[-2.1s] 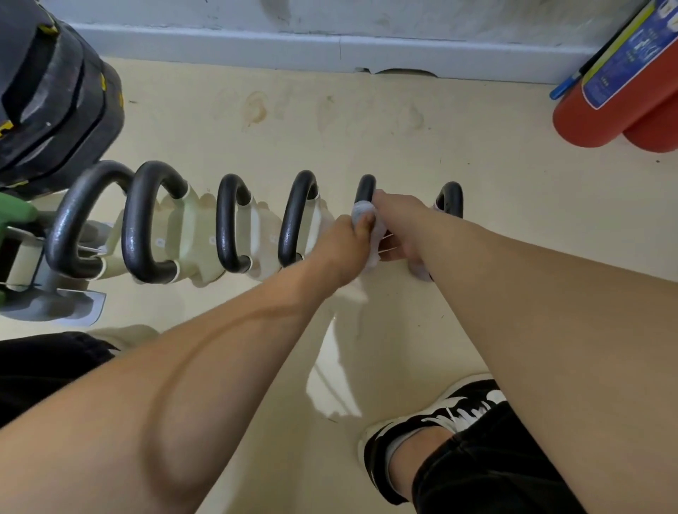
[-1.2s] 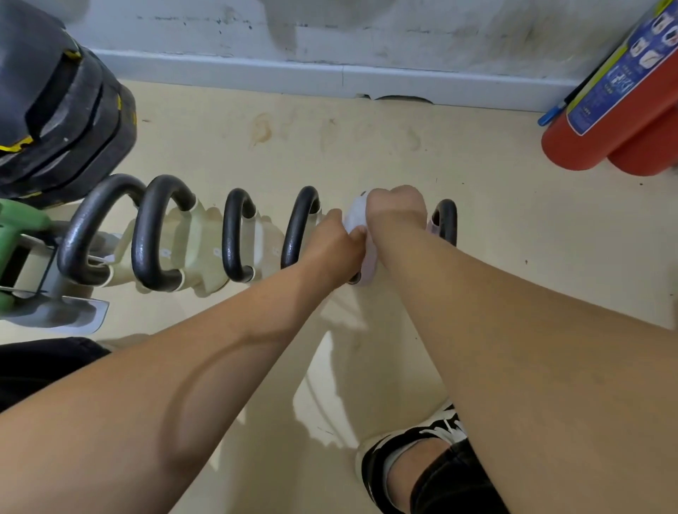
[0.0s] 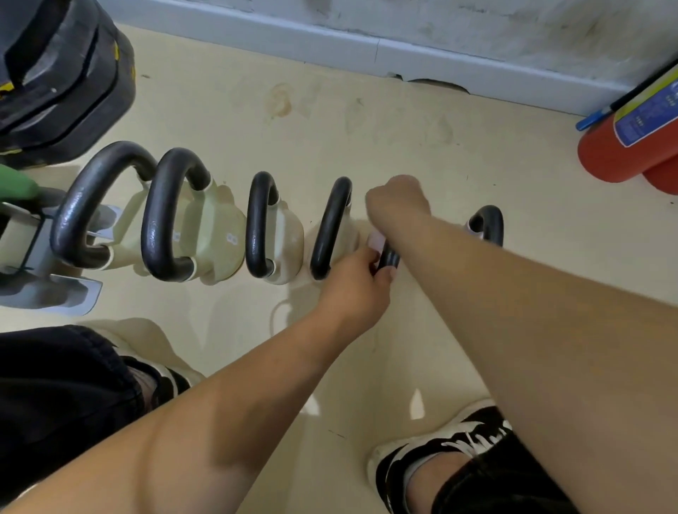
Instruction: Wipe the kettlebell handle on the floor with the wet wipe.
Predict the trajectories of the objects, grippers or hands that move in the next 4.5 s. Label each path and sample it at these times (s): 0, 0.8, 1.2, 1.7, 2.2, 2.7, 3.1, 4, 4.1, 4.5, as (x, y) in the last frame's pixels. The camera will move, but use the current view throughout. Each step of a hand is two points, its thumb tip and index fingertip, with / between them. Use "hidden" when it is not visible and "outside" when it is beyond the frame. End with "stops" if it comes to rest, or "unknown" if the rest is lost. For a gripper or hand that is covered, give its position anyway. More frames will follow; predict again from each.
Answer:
white wet wipe: (403, 202) (380, 208) (379, 232) (388, 216) (397, 197) (383, 189) (382, 215) (379, 293) (388, 280) (397, 199)
left hand: (387, 263)/(386, 269) (390, 265)/(386, 273) (391, 265)/(387, 273) (389, 267)/(386, 272) (386, 270)/(384, 273) (365, 294)/(366, 275) (359, 301)/(366, 286) (386, 286)/(392, 284) (385, 268)/(396, 276) (401, 192)/(400, 220)
right hand: (382, 200)/(378, 196) (412, 175)/(396, 191) (394, 224)/(391, 227) (379, 214)/(369, 210) (387, 232)/(376, 230) (386, 207)/(380, 203) (395, 208)/(388, 215) (391, 249)/(379, 251) (410, 226)/(398, 232) (406, 210)/(410, 225)

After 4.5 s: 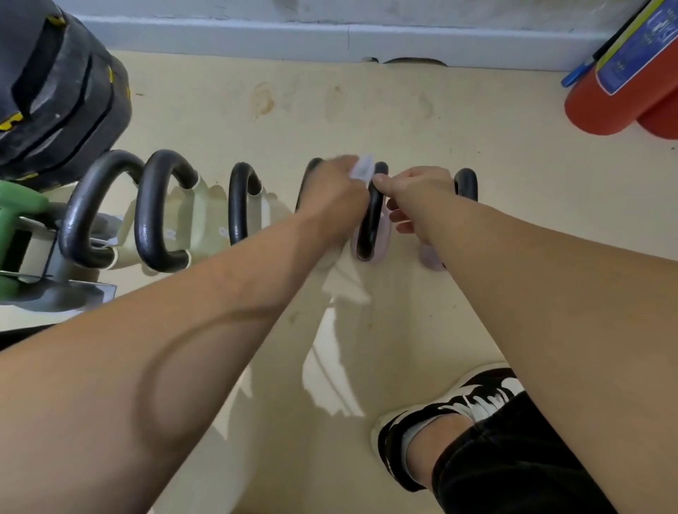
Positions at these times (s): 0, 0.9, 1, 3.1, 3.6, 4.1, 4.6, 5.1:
white wet wipe: (362, 168) (354, 221) (344, 185) (470, 189) (467, 178) (460, 182) (454, 209) (457, 205)
left hand: (365, 161)/(370, 189) (350, 211)/(366, 229) (343, 177)/(358, 197) (471, 250)/(490, 227) (412, 257)/(429, 228) (410, 272)/(422, 242) stops
right hand: (376, 180)/(384, 195) (400, 168)/(404, 191) (407, 174)/(402, 187) (506, 184)/(507, 189) (454, 187)/(449, 195) (445, 209)/(483, 182) (452, 212)/(466, 209) (448, 218)/(461, 212)

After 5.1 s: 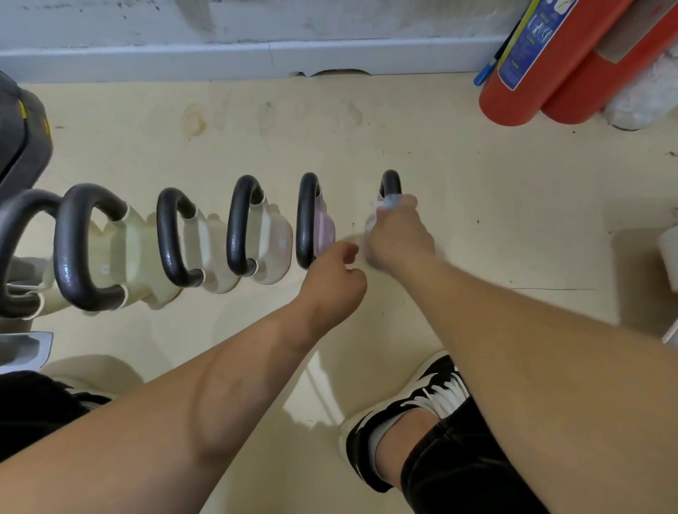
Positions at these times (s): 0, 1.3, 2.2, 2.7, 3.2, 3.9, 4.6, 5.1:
white wet wipe: (386, 206) (375, 248) (381, 220) (358, 167) (361, 171) (366, 177) (422, 187) (404, 214)
left hand: (352, 275)/(354, 245) (335, 293)/(336, 262) (373, 226)/(368, 234) (345, 185)/(349, 194) (388, 182)/(407, 190) (362, 176)/(366, 203) (397, 199)/(400, 205) (400, 188)/(399, 202)
right hand: (379, 219)/(392, 212) (378, 239)/(387, 243) (375, 212)/(377, 213) (398, 169)/(400, 180) (390, 172)/(404, 178) (418, 176)/(415, 195) (435, 195)/(425, 196) (432, 199)/(421, 201)

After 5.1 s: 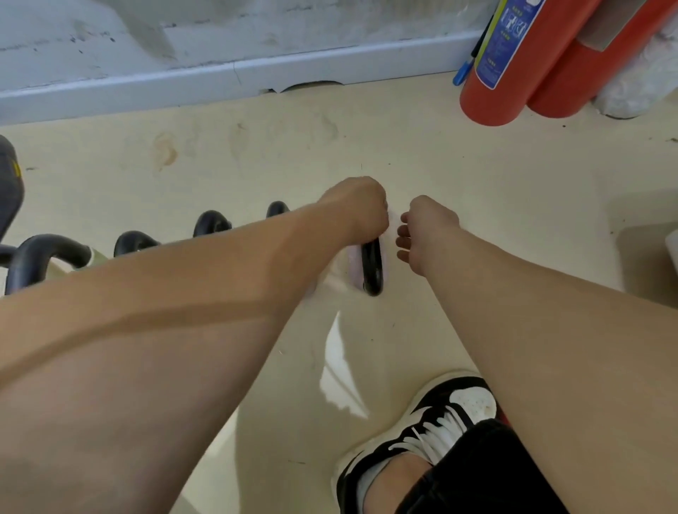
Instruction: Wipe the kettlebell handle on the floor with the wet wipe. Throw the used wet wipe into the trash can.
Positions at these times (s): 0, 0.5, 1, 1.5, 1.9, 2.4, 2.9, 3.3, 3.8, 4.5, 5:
white wet wipe: (379, 240) (362, 269) (367, 226) (345, 177) (341, 256) (369, 206) (369, 229) (326, 328) (111, 334) outside hidden
left hand: (373, 211)/(373, 226) (360, 303)/(372, 315) (360, 248)/(376, 272) (370, 196)/(379, 207) (348, 254)/(344, 287) (384, 271)/(377, 268) (378, 299)/(386, 296) (306, 331)/(309, 342) (66, 375)/(97, 316) outside unknown
right hand: (410, 218)/(401, 219) (387, 248)/(377, 262) (368, 198)/(379, 216) (385, 205)/(386, 216) (401, 211)/(389, 222) (414, 215)/(409, 221) (394, 242)/(385, 247) (366, 235)/(374, 239) (124, 317)/(132, 309) outside unknown

